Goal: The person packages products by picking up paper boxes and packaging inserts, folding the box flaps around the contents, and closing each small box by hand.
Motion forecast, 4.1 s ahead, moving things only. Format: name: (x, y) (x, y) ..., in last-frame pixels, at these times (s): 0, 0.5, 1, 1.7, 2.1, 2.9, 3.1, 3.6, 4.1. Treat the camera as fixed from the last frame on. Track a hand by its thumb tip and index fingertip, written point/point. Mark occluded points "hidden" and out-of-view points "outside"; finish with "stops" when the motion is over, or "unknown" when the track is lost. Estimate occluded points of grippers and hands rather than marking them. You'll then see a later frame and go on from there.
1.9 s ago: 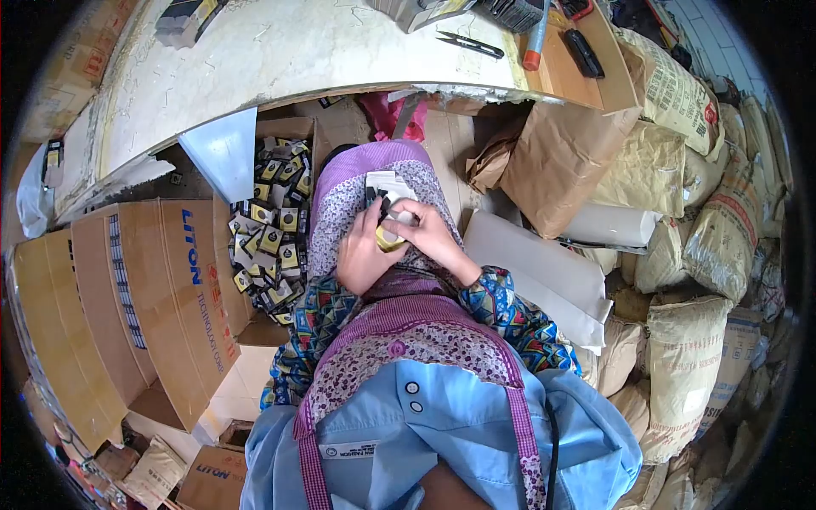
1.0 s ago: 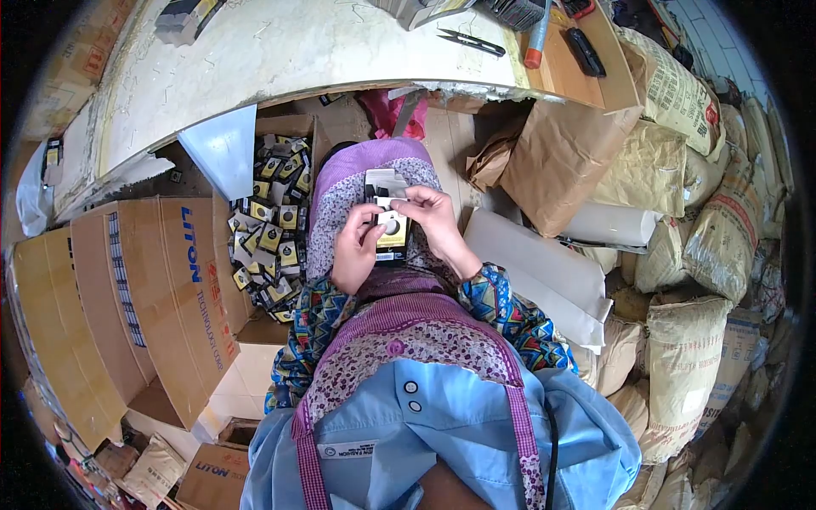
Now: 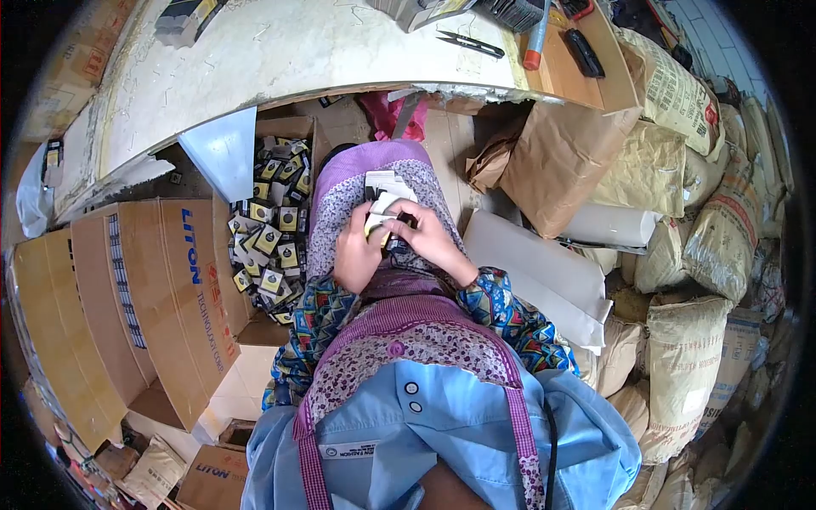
small black and yellow paper box: hidden hidden hidden (385, 222) (384, 225) (385, 234) (385, 239) hidden hidden
left hand: (383, 228)/(369, 200) (377, 225)/(376, 211) (372, 229)/(371, 216) (393, 232)/(366, 199) (378, 221)/(365, 196) (374, 224)/(373, 212) (371, 225)/(370, 213) (398, 247)/(377, 203) (375, 222)/(372, 199)
right hand: (386, 226)/(386, 217) (396, 209)/(394, 197) (391, 219)/(390, 219) (388, 220)/(389, 216) (391, 212)/(391, 199) (394, 211)/(392, 205) (393, 218)/(393, 218) (396, 221)/(402, 211) (397, 205)/(399, 190)

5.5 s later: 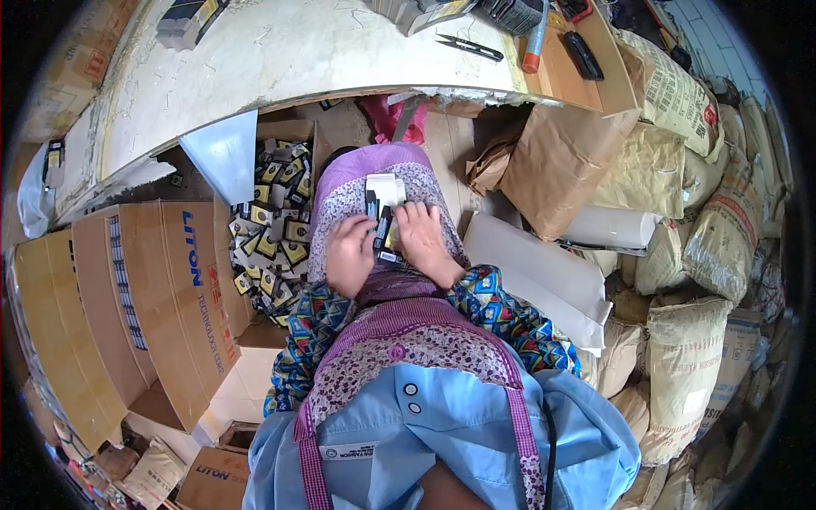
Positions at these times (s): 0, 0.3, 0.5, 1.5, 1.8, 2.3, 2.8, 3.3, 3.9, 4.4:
small black and yellow paper box: (391, 231) (390, 233) (377, 229) (384, 237) (379, 242) hidden hidden hidden hidden hidden
left hand: (373, 235)/(372, 224) (399, 242)/(382, 205) (380, 225)/(367, 201) (376, 229)/(374, 216) (368, 229)/(366, 218) (394, 238)/(374, 200) (374, 226)/(374, 207) (373, 225)/(370, 210) (379, 235)/(365, 207) (371, 224)/(369, 201)
right hand: (399, 237)/(398, 213) (394, 224)/(396, 211) (386, 223)/(384, 216) (389, 203)/(388, 205) (385, 222)/(385, 219) (386, 215)/(389, 207) (391, 213)/(386, 201) (389, 210)/(387, 208) (397, 215)/(401, 207) (393, 209)/(387, 199)

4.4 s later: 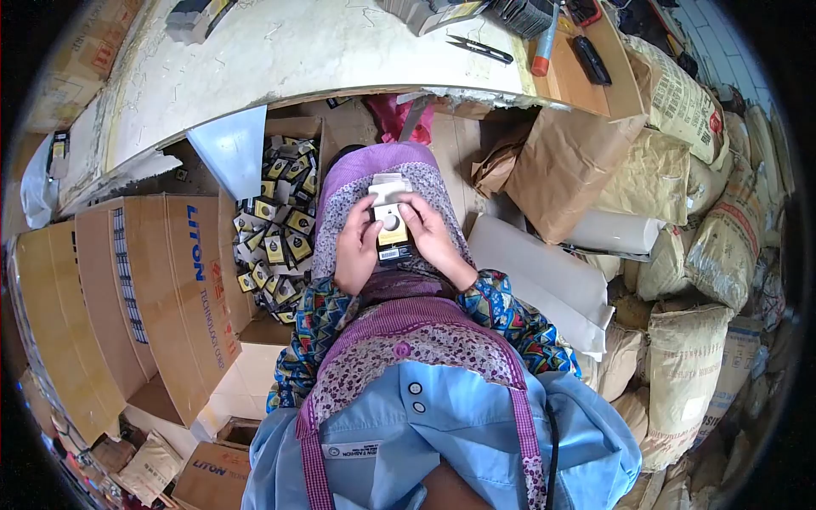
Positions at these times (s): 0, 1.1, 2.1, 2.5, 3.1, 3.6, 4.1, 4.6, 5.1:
small black and yellow paper box: hidden hidden (397, 224) (383, 223) (393, 236) (326, 233) hidden hidden hidden
small black and yellow paper box: hidden hidden hidden hidden hidden (399, 211) (386, 221) (390, 233) (388, 241)
left hand: (377, 222)/(376, 200) (377, 229)/(378, 214) (322, 229)/(313, 211) (391, 228)/(369, 197) (384, 231)/(383, 213) (321, 230)/(314, 212) (390, 229)/(374, 203) (378, 221)/(377, 206) (376, 228)/(378, 214)
right hand: (400, 208)/(394, 198) (396, 211)/(391, 206) (402, 224)/(407, 203) (393, 222)/(394, 214) (398, 206)/(397, 201) (398, 217)/(407, 206) (388, 231)/(387, 222) (394, 208)/(394, 199) (393, 221)/(394, 220)

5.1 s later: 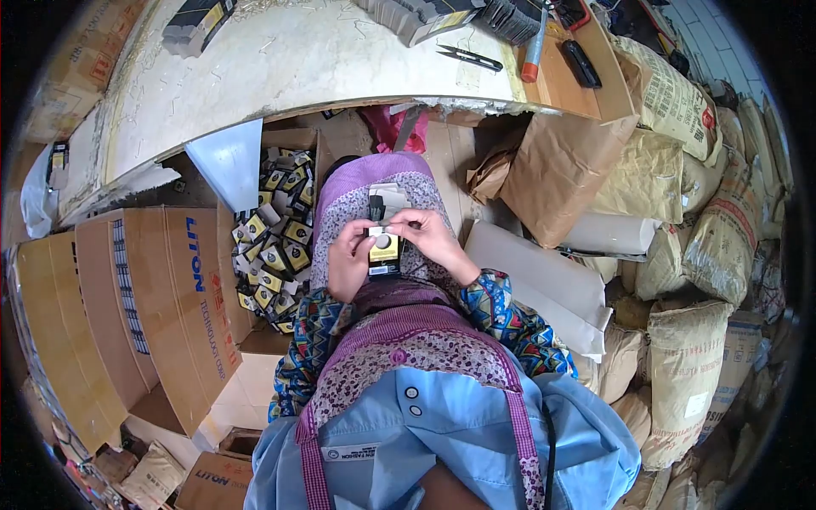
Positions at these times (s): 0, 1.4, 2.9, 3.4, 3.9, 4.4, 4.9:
small black and yellow paper box: hidden hidden (385, 241) (315, 235) hidden hidden hidden
small black and yellow paper box: hidden hidden hidden (392, 220) (381, 232) (387, 238) (385, 241)
left hand: (372, 237)/(373, 223) (374, 237)/(371, 224) (374, 235)/(371, 220) (311, 231)/(296, 213) (390, 236)/(371, 211) (374, 233)/(374, 217) (373, 233)/(373, 219)
right hand: (389, 231)/(389, 229) (389, 212)/(387, 212) (381, 211)/(381, 207) (400, 215)/(402, 205) (387, 230)/(388, 226) (396, 211)/(394, 197) (383, 213)/(384, 211)

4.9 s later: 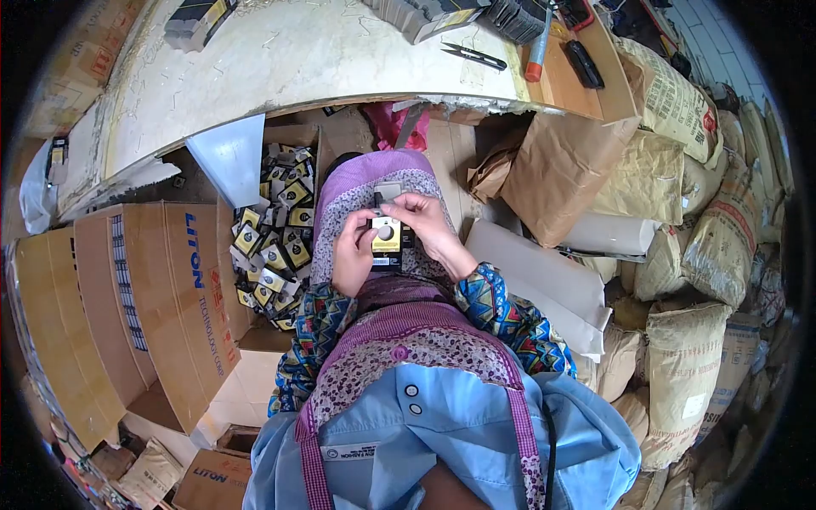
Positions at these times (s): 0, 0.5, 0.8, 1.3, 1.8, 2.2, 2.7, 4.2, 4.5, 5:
small black and yellow paper box: hidden hidden hidden (394, 225) (388, 229) (387, 236) (310, 236) hidden hidden hidden
small black and yellow paper box: hidden hidden hidden hidden hidden hidden (394, 215) (369, 243) (250, 218) hidden
left hand: (375, 230)/(375, 216) (371, 239)/(370, 217) (362, 236)/(358, 214) (369, 231)/(359, 210) (376, 223)/(372, 202) (376, 230)/(372, 213) (310, 231)/(303, 215) (353, 235)/(352, 221) (267, 238)/(256, 223) (391, 233)/(361, 193)
right hand: (385, 210)/(386, 208) (385, 226)/(381, 219) (383, 229)/(380, 223) (399, 217)/(400, 204) (396, 209)/(389, 199) (388, 206)/(388, 204) (402, 214)/(400, 202) (391, 223)/(394, 218) (407, 217)/(402, 202) (387, 226)/(386, 219)

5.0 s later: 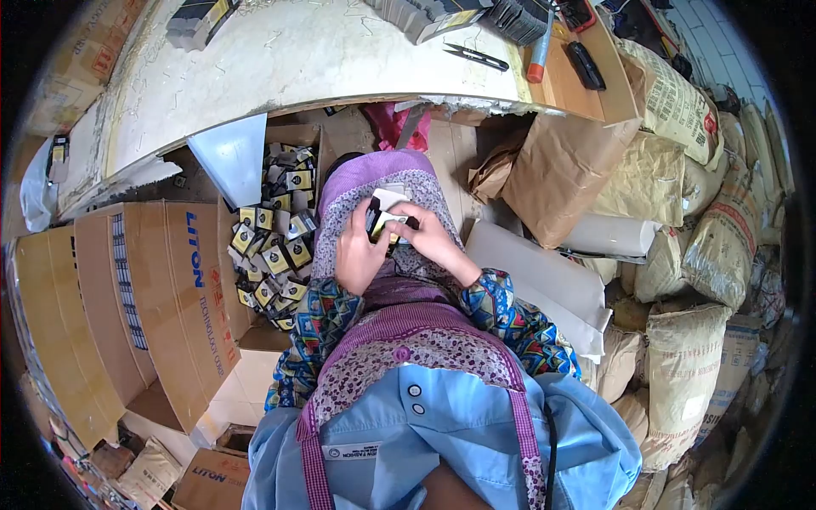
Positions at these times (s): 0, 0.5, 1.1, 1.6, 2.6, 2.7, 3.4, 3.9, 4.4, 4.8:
small black and yellow paper box: (385, 222) (389, 229) (389, 234) (386, 239) hidden hidden hidden hidden hidden hidden
left hand: (392, 233)/(363, 193) (376, 225)/(369, 199) (377, 229)/(376, 212) (373, 230)/(370, 213) (392, 231)/(373, 205) (382, 232)/(371, 209) (378, 231)/(375, 214) (309, 233)/(301, 217) (387, 232)/(378, 212) (380, 228)/(379, 213)
right hand: (389, 226)/(388, 219) (395, 211)/(394, 203) (398, 211)/(399, 189) (393, 221)/(388, 211) (392, 227)/(390, 219) (394, 225)/(391, 217) (394, 212)/(392, 211) (403, 213)/(403, 206) (394, 224)/(395, 213) (398, 212)/(397, 194)

